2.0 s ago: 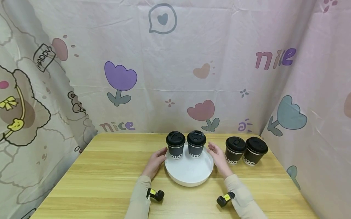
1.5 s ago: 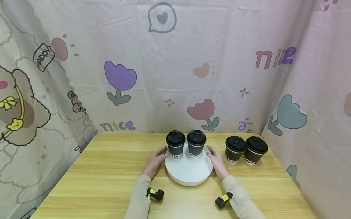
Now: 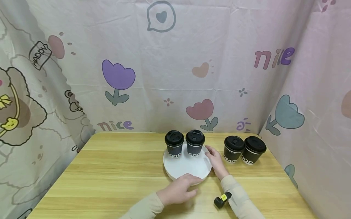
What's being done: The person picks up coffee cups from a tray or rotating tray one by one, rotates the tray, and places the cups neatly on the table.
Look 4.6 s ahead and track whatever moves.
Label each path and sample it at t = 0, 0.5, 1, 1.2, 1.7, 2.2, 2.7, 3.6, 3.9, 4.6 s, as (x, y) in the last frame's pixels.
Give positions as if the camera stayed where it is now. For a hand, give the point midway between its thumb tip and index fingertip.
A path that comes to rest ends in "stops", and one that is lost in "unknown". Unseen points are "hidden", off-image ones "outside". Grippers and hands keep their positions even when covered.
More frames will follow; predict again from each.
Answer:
left hand: (197, 187) (189, 186) (176, 180) (173, 178) (168, 169) (181, 172) (194, 189) (181, 185) (180, 183) (166, 145)

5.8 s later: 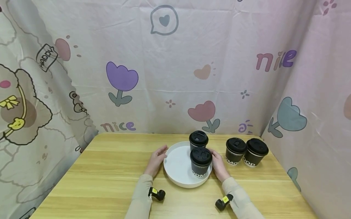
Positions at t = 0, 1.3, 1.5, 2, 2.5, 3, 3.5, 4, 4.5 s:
black lidded coffee cup: (201, 162) (201, 162) (201, 162) (201, 162) (200, 162) (202, 160) (213, 157) (234, 162) (249, 171)
right hand: (206, 152) (208, 138) (203, 143) (196, 155) (194, 157) (196, 155) (210, 153) (229, 157) (245, 165)

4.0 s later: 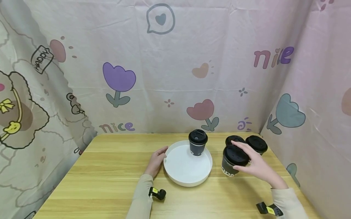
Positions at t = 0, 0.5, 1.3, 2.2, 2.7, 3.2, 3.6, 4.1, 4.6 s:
black lidded coffee cup: (234, 161) (248, 169) (264, 170) stops
right hand: (229, 156) (245, 163) (262, 162) (263, 159) (254, 147) (229, 139) (214, 141) (208, 149) (207, 154)

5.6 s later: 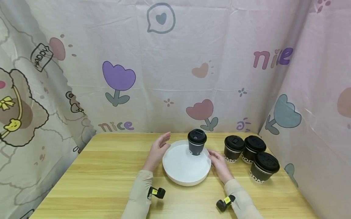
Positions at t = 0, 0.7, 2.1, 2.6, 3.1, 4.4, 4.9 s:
left hand: (166, 140) (194, 171) (180, 179) (189, 180) (197, 181) (169, 179) (170, 166)

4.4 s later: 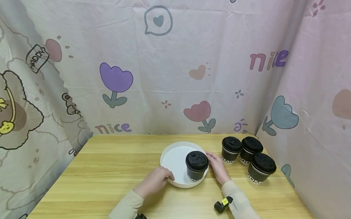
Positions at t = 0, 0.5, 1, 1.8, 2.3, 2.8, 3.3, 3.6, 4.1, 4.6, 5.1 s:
black lidded coffee cup: (196, 166) (196, 166) (196, 166) (196, 166) (196, 166) (196, 166) (196, 166) (196, 166) (196, 166) (198, 164) (206, 161)
left hand: (167, 181) (168, 168) (164, 149) (159, 155) stops
right hand: (204, 155) (204, 155) (204, 155) (204, 155) (204, 154) (205, 147) (191, 155) (188, 162) (188, 163) (190, 160) (200, 156)

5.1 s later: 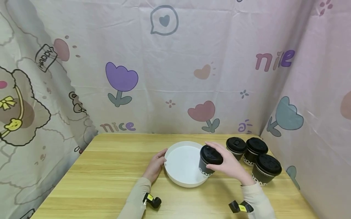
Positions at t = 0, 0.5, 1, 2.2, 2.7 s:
black lidded coffee cup: (210, 161) (226, 163) (236, 167) (240, 169) (240, 169)
right hand: (204, 156) (219, 158) (229, 161) (233, 163) (234, 162)

